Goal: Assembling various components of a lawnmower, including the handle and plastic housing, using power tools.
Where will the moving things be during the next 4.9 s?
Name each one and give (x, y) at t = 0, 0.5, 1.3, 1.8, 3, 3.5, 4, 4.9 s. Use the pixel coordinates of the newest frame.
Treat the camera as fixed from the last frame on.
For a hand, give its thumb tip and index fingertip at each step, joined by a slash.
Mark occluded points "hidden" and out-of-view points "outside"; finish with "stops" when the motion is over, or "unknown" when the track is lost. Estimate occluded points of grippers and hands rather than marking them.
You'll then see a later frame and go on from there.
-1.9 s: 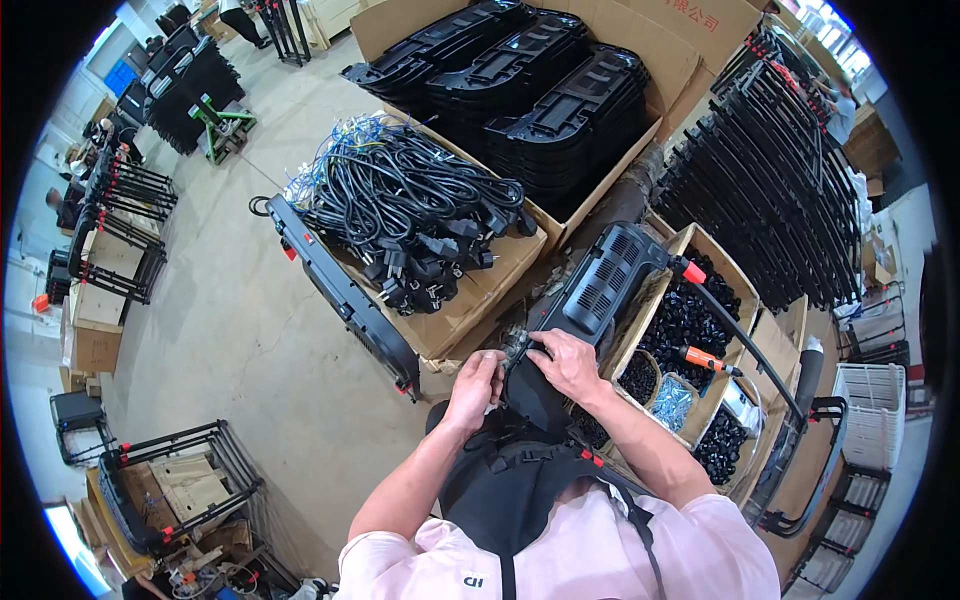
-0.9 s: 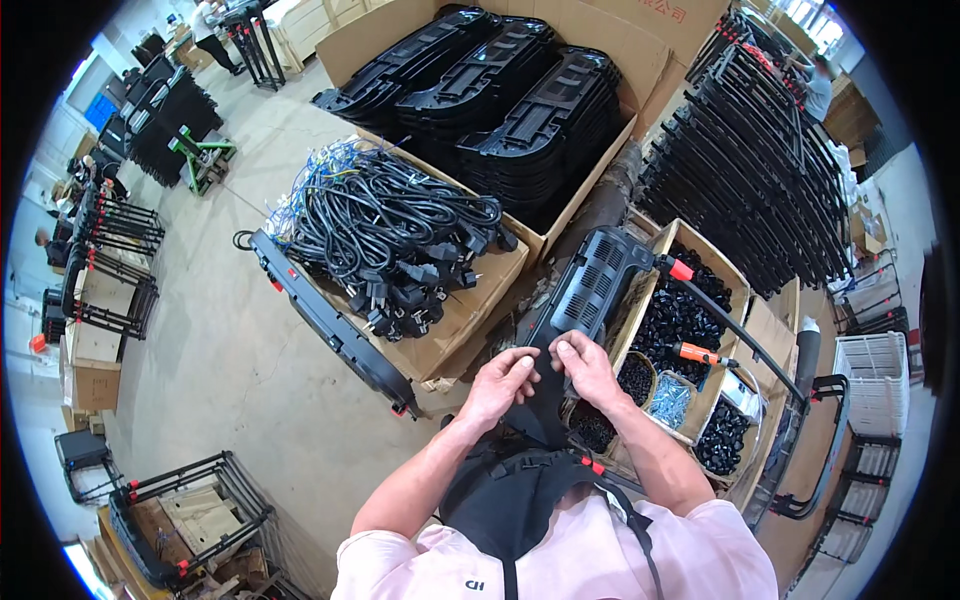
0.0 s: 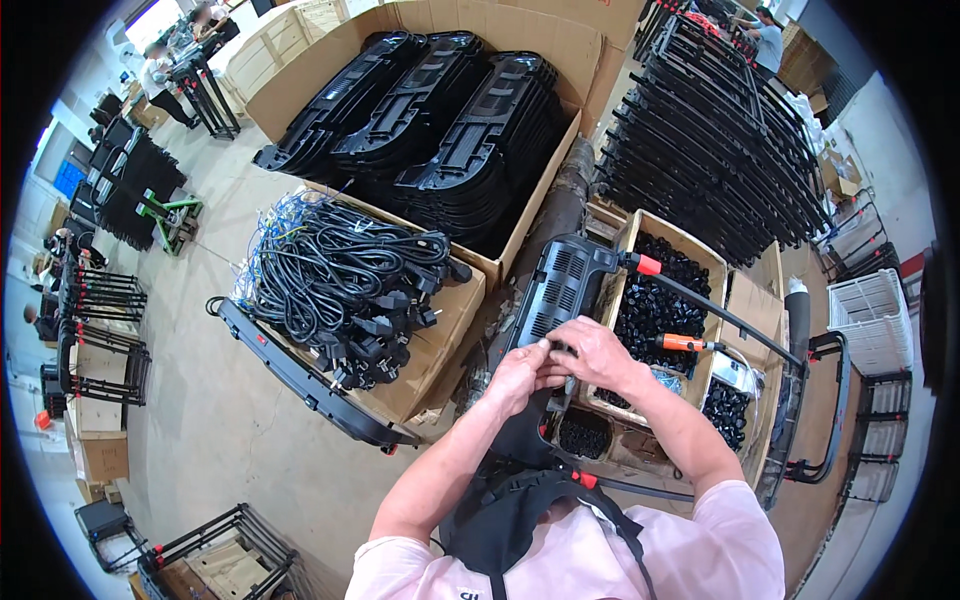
black tubular handle frame with vented plastic housing: (552, 307) (543, 326) (552, 317) stops
orange pneumatic screwdriver: (682, 343) (682, 343) (682, 343) (682, 343) (682, 343) (658, 332) (682, 339) (666, 362)
handful of small black screws: hidden hidden hidden hidden (612, 382) (599, 406) (591, 397) (578, 359)
left hand: (544, 343)/(562, 353) (533, 366)/(552, 371) (566, 388)/(576, 393) (595, 382)/(603, 387) (613, 366)/(620, 367) (604, 386)/(613, 385) (596, 377)/(603, 375) (575, 331)/(586, 334)
right hand: (558, 353)/(556, 336) (541, 281)/(539, 269) (618, 378)/(616, 371) (604, 397)/(595, 384) (658, 362)/(659, 355) (645, 333)/(661, 327) (662, 338)/(674, 326) (641, 364)/(659, 333)

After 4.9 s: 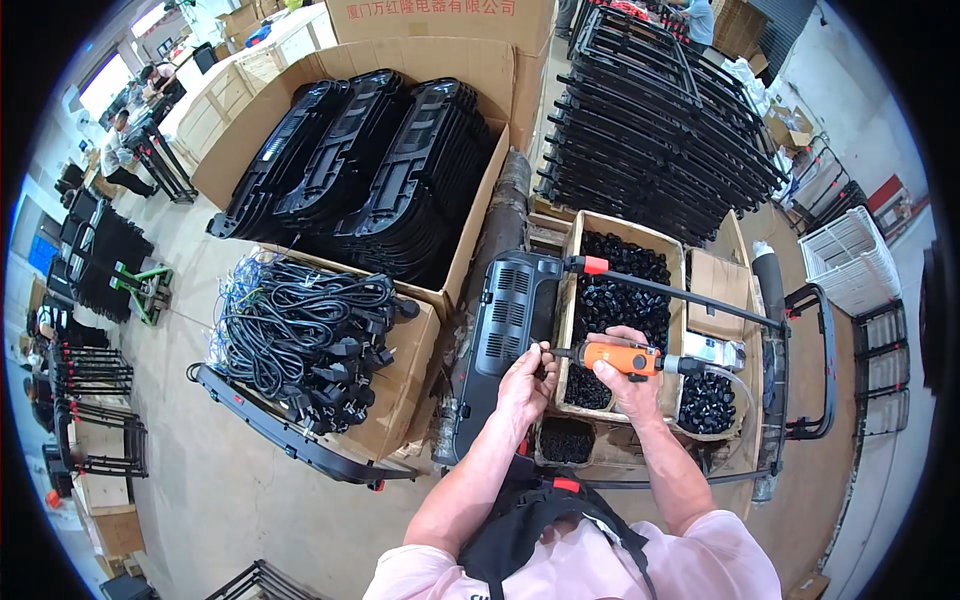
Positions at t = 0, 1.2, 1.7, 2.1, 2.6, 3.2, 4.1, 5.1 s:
orange pneumatic screwdriver: (621, 358) (541, 272) (522, 259) (518, 254) (536, 265) (567, 325) (537, 292) (554, 378)
handful of small black screws: (540, 371) hidden hidden hidden hidden (506, 358) hidden (502, 410)
left hand: (532, 344)/(544, 345) (530, 361)/(544, 367) (530, 364)/(545, 363) (524, 364)/(535, 367) (501, 351)/(511, 352) (490, 334)/(506, 333) (527, 372)/(535, 373) (484, 388)/(499, 385)
right hand: (597, 366)/(610, 332) (515, 283)/(527, 253) (500, 275)/(506, 249) (497, 275)/(502, 252) (511, 280)/(517, 249) (539, 337)/(550, 301) (511, 305)/(522, 272) (528, 394)/(532, 353)

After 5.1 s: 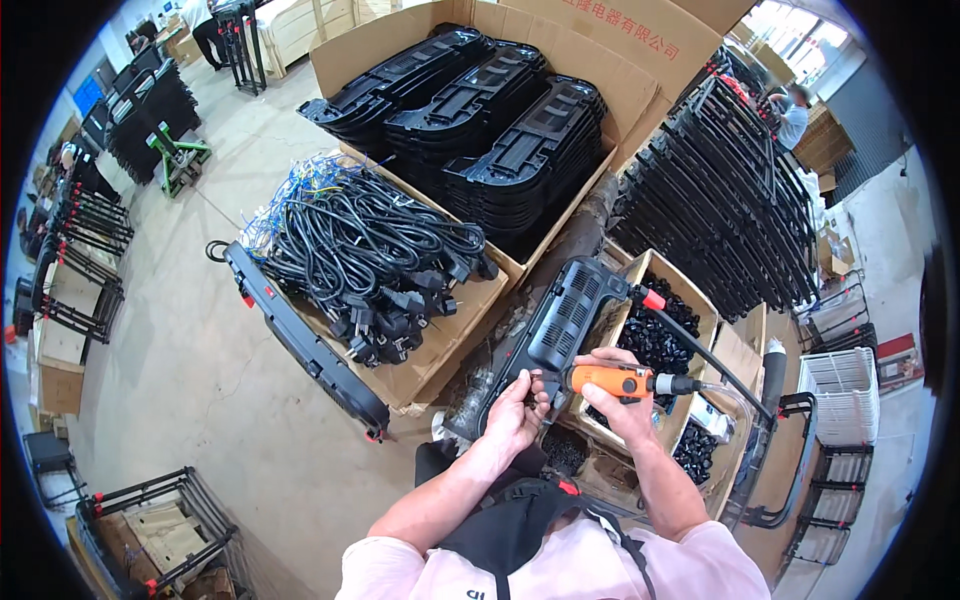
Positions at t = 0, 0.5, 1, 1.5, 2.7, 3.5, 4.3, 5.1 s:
orange pneumatic screwdriver: (615, 381) (604, 388) (580, 374) (572, 374) (590, 407) (558, 405) (654, 464) (594, 533)
handful of small black screws: (531, 399) (530, 410) hidden hidden (512, 425) (516, 424) (552, 424) hidden
left hand: (522, 372)/(537, 375) (519, 387)/(538, 387) (530, 415)/(545, 414) (522, 418)/(536, 416) (499, 402)/(514, 400) (510, 402)/(522, 393) (555, 402)/(571, 403) (582, 481)/(564, 474)
right hand: (587, 389)/(598, 353) (579, 400)/(589, 365) (550, 390)/(559, 355) (542, 390)/(547, 355) (558, 424)/(566, 386) (525, 418)/(527, 388) (630, 464)/(650, 433) (612, 531)/(606, 525)

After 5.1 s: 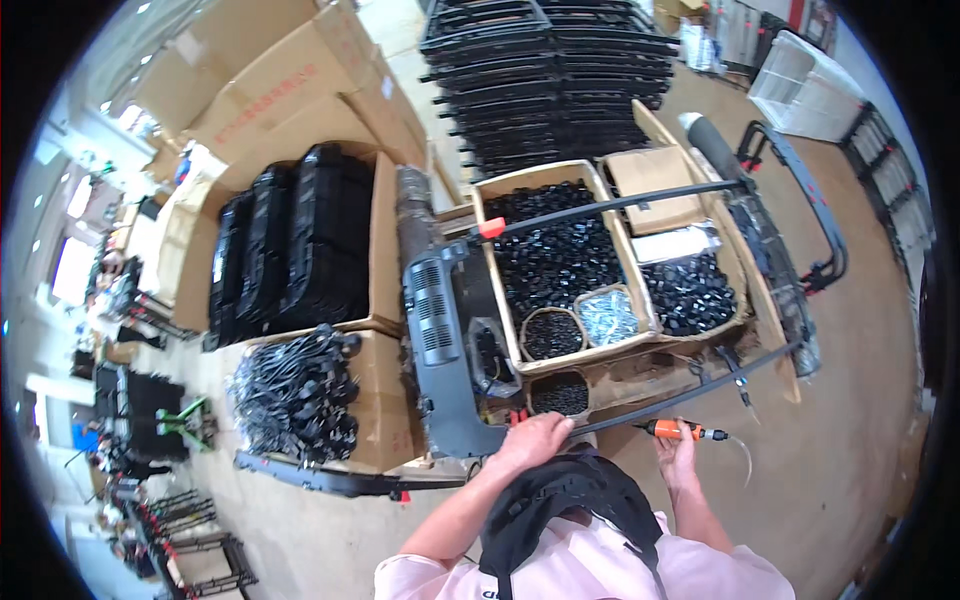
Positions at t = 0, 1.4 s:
black tubular handle frame with vented plastic housing: (439, 337) (462, 347)
orange pneumatic screwdriver: (675, 430) (620, 397)
left hand: (569, 418)/(559, 420) (577, 430)/(582, 445)
right hand: (679, 421)/(675, 417) (547, 202)/(565, 212)

